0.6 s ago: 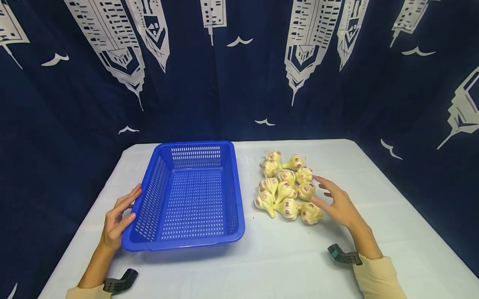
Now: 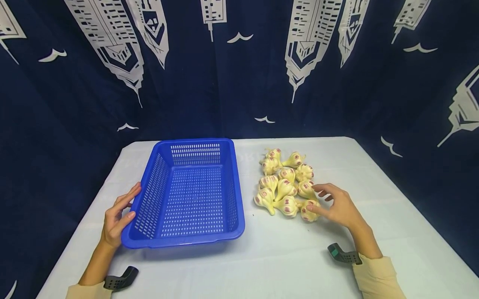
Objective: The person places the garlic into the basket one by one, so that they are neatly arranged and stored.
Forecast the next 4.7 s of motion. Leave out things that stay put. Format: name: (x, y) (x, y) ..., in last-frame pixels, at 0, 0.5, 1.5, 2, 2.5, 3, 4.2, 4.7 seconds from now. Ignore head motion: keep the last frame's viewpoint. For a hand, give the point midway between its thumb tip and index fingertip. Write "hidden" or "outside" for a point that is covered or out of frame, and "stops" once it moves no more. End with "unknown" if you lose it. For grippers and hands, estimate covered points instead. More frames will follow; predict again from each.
garlic bulb: (310, 211) (311, 210) (313, 210) (317, 208) (314, 203) (310, 197) (278, 177) (268, 167)
right hand: (315, 197) (312, 203) (311, 206) (318, 206) (313, 204) (311, 199) (281, 180) (272, 169)

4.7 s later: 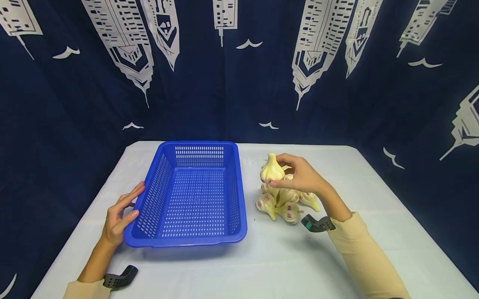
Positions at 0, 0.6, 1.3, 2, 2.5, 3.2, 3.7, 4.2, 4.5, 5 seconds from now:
garlic bulb: (272, 171) (251, 161) (219, 156) (201, 153) (191, 158) (183, 164) (182, 169) (181, 167) (178, 167) (177, 169)
right hand: (275, 174) (254, 163) (223, 159) (205, 157) (194, 161) (186, 166) (186, 171) (186, 170) (186, 168) (189, 165)

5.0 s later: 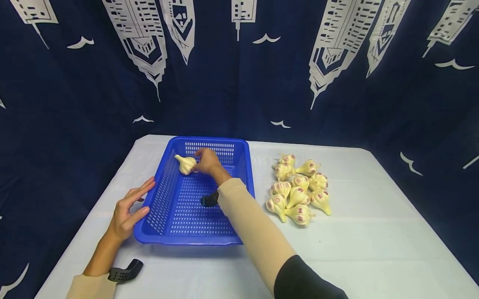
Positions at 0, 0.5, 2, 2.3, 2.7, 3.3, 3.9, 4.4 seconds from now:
right hand: (199, 162) (204, 152) (285, 173) (299, 184) (307, 201) (305, 211) (304, 214) (312, 211)

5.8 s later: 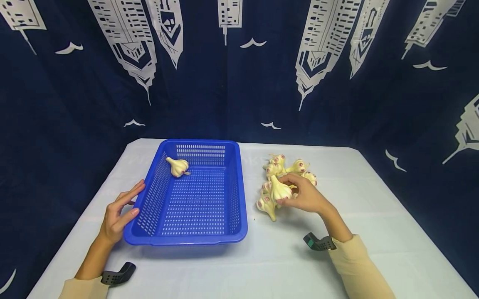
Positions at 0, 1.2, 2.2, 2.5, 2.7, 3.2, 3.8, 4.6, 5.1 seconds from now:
garlic bulb: (281, 191) (244, 175) (215, 160) (209, 157) (204, 154) (192, 143) (192, 157) (194, 165) (194, 163)
right hand: (282, 192) (247, 178) (218, 161) (212, 157) (207, 156) (195, 146) (196, 160) (200, 167) (200, 166)

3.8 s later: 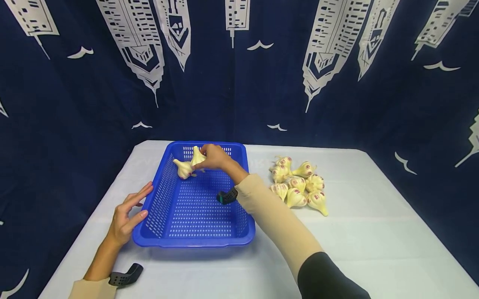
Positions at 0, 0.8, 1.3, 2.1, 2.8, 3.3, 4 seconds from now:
garlic bulb: (198, 159) (201, 167) (201, 165) (200, 171) (204, 174) stops
right hand: (203, 162) (206, 169) (206, 168) (207, 169) (210, 164) (217, 157) (230, 154)

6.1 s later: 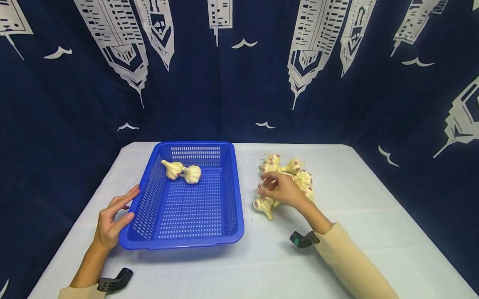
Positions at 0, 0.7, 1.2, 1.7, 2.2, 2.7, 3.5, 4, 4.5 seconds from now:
garlic bulb: (263, 204) (263, 204) (262, 203) (261, 198) (255, 193) (256, 189) (254, 183) (254, 175) (241, 170)
right hand: (266, 186) (263, 198) (263, 200) (264, 194) (260, 190) (260, 189) (256, 184) (257, 176) (245, 169)

